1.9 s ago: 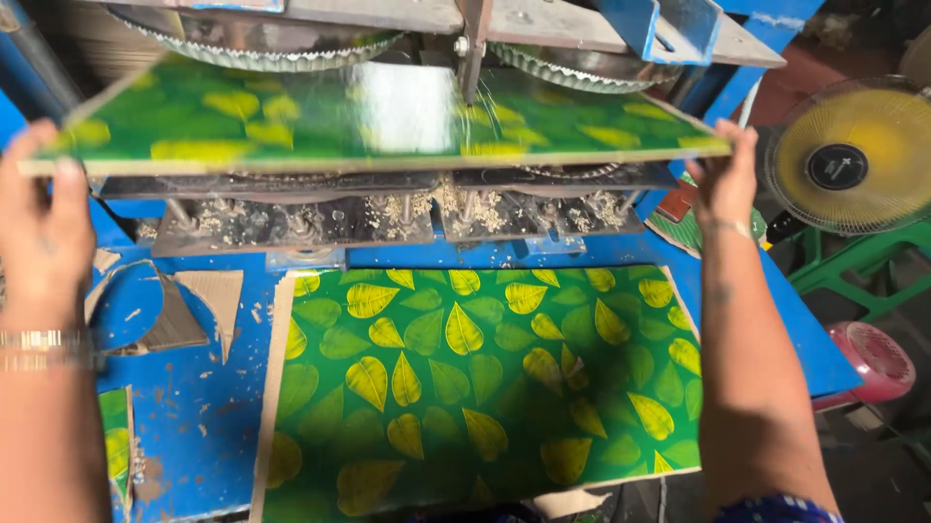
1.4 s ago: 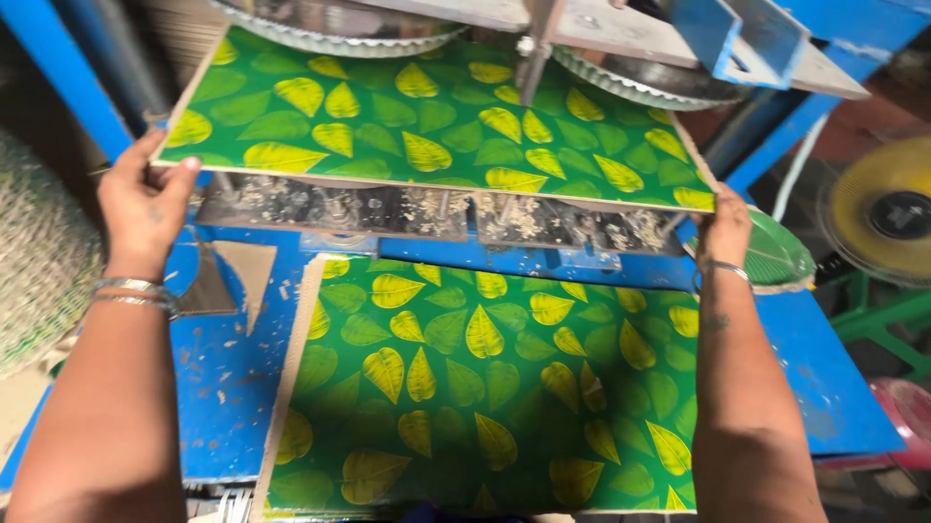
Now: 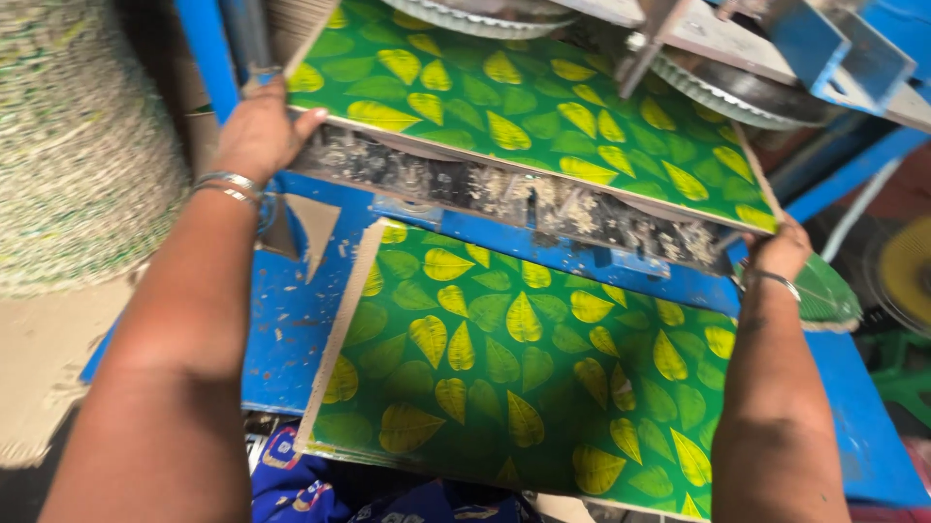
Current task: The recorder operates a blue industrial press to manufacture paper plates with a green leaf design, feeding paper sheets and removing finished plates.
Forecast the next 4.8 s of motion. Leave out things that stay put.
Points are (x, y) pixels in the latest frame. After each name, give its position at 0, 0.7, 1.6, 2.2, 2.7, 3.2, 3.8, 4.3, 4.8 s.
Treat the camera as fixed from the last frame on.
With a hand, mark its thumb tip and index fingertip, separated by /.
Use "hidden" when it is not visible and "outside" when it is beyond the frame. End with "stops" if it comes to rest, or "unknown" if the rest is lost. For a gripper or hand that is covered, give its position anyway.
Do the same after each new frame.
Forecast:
green leaf-print paper sheet: (531, 105) (520, 105) (530, 98) (531, 96) (531, 85) (541, 79) (560, 46) hidden hidden
green pointed paper scrap: hidden hidden hidden hidden hidden hidden hidden (280, 266) (312, 282)
left hand: (328, 112)/(282, 73) (309, 118)/(263, 82) (312, 112)/(254, 75) (311, 110)/(254, 72) (312, 87)/(254, 59) (306, 60)/(243, 28) (192, 271)/(123, 239) (271, 303)/(256, 268) (195, 266)/(170, 242)
right hand: (792, 221)/(781, 208) (784, 226)/(776, 210) (799, 214)/(792, 203) (796, 215)/(785, 208) (813, 204)/(799, 196) (832, 177)/(815, 173) (580, 334)/(602, 308) (315, 251)/(318, 209) (263, 298)/(241, 265)

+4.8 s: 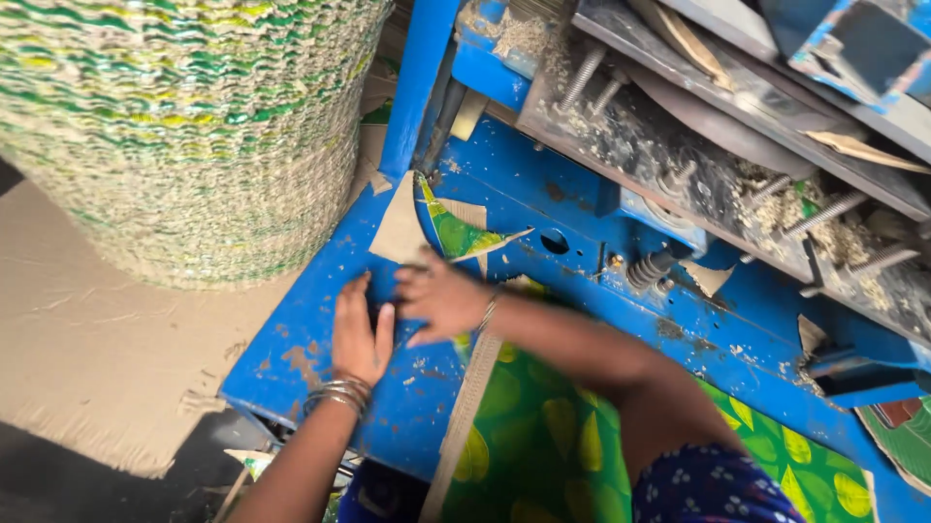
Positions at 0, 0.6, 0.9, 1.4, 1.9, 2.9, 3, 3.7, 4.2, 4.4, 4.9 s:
green leaf-print paper sheet: (633, 436) (633, 436) (633, 436) (626, 455) (626, 450) (674, 469) (672, 468) (577, 409) (573, 404) (656, 464) (656, 452)
stack of leaf-print sheets: hidden hidden hidden (641, 513) (643, 514) outside outside outside stops
left hand: (387, 304)/(365, 273) (393, 302)/(372, 273) (415, 330)/(396, 301) (430, 522)/(418, 498) (422, 486)/(408, 489) outside/(520, 469) outside/(514, 464) unknown
right hand: (418, 339)/(400, 299) (545, 374)/(540, 334) outside/(748, 499) outside outside outside outside outside outside outside outside

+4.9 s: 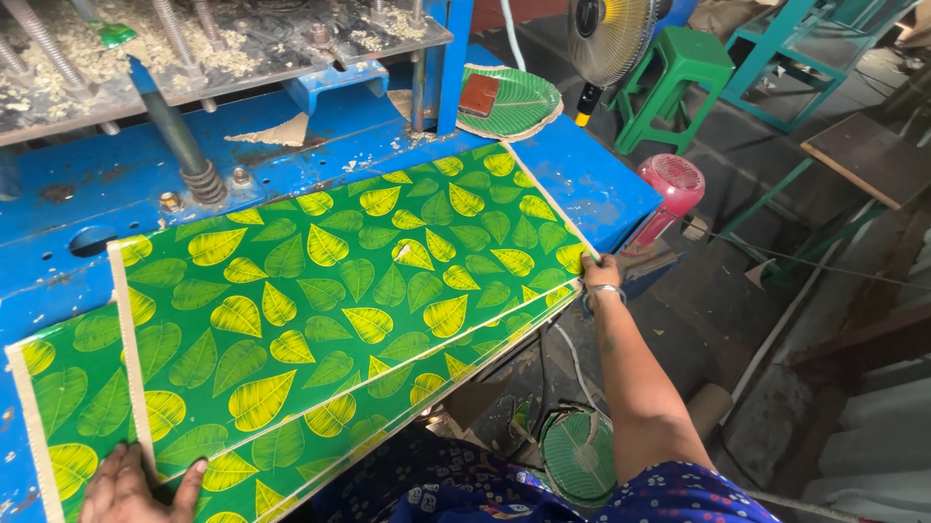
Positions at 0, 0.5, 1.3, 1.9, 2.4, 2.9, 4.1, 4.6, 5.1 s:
green leaf-print paper plate: hidden hidden hidden outside outside outside outside outside (66, 178)
green leaf-print paper plate: hidden hidden hidden outside outside outside outside outside (341, 210)
large curved paper offcut: hidden hidden hidden outside outside (31, 133) outside stops
left hand: (200, 466)/(129, 449) (201, 469)/(133, 452) (200, 479)/(140, 463) (174, 459)/(113, 445) outside outside outside outside outside
right hand: (584, 251)/(591, 254) (444, 296)/(451, 276) (421, 321)/(424, 301) (413, 288)/(413, 282) (342, 21)/(330, 26) (352, 31)/(339, 43) outside outside (445, 196)/(432, 161)

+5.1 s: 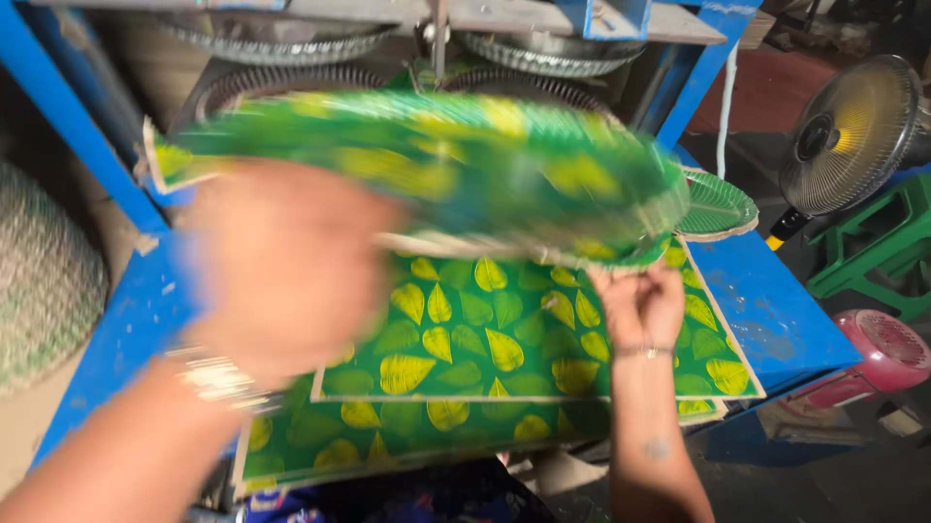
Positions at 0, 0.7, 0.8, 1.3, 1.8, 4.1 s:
green leaf-print paper sheet: (509, 312) (509, 312) (509, 312) (509, 312) (509, 312) (440, 253)
large curved paper offcut: (196, 153) (196, 153) (196, 153) (320, 203) (252, 319) hidden
left hand: (363, 241)/(388, 214) outside unknown
right hand: (655, 263)/(651, 230) (564, 347)/(558, 350) (575, 347)/(568, 350) (462, 227)/(454, 224) (289, 378)/(289, 374) (897, 249)/(856, 248)

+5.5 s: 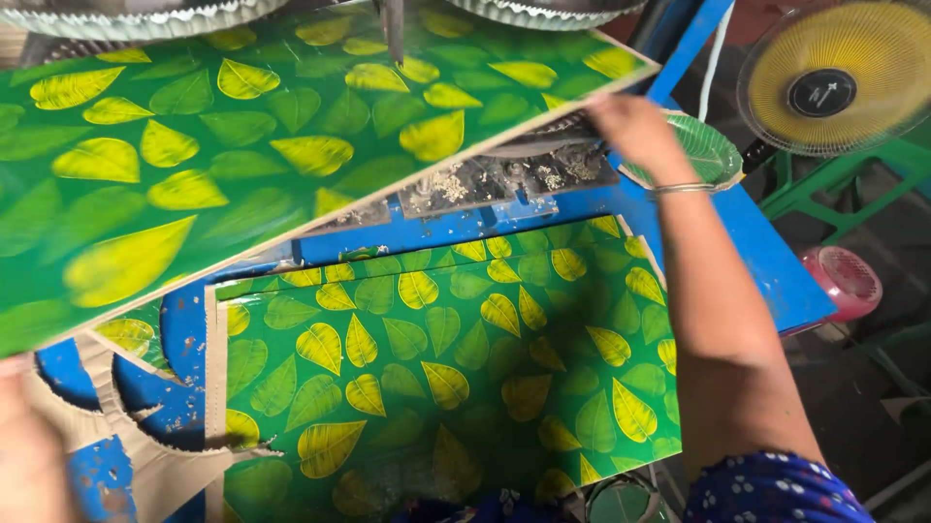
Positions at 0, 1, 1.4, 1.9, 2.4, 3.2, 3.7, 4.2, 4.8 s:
green leaf-print paper sheet: (276, 138) (258, 100) (268, 151) (325, 77) (324, 63) (328, 57) (313, 52) outside hidden
large curved paper offcut: (138, 450) (138, 450) (138, 450) (138, 450) (138, 450) (138, 450) (138, 450) (138, 450) (221, 433)
pointed paper offcut: hidden (364, 278) (344, 300) (344, 300) (344, 300) (344, 300) (344, 300) (344, 300) (235, 315)
left hand: (47, 369)/(43, 367) outside outside (6, 220)/outside (21, 200)/outside outside outside unknown
right hand: (605, 94)/(603, 105) (412, 317)/(407, 295) (699, 136)/(665, 139) (653, 84)/(657, 80) (646, 68)/(643, 70) (655, 63)/(645, 61) (671, 53)/(656, 46) (674, 67)/(689, 52) (257, 321)/(250, 294)

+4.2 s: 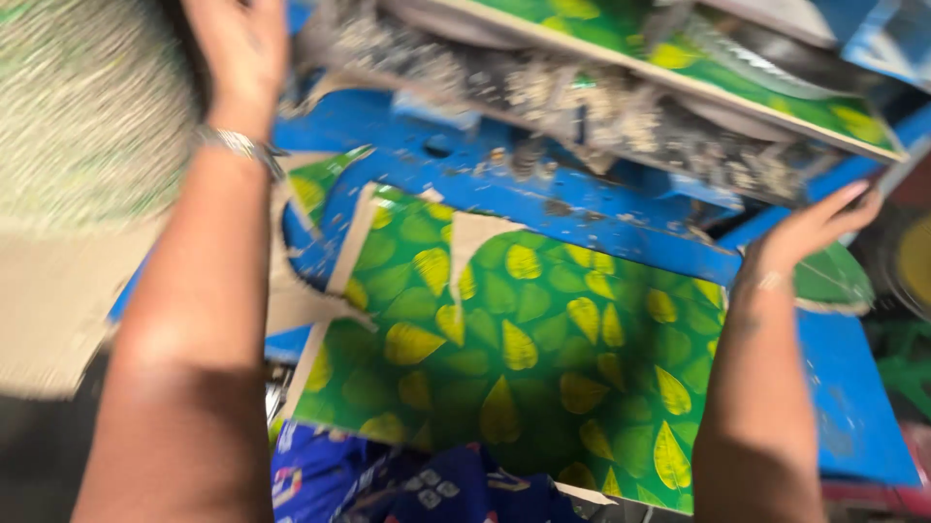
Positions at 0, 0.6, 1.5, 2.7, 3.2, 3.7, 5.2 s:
green leaf-print paper sheet: (516, 346) (516, 346) (516, 346) (516, 346) (516, 346) (546, 339) (573, 322)
large curved paper offcut: (294, 298) (324, 290) (338, 181) (411, 109) hidden hidden hidden
pointed paper offcut: (473, 240) (397, 204) hidden hidden hidden hidden hidden
right hand: (852, 189)/(872, 183) (390, 226)/(394, 205) (419, 110)/(418, 98) (391, 193)/(382, 185) (411, 181)/(396, 163) (653, 422)/(675, 391) (693, 471)/(718, 476)

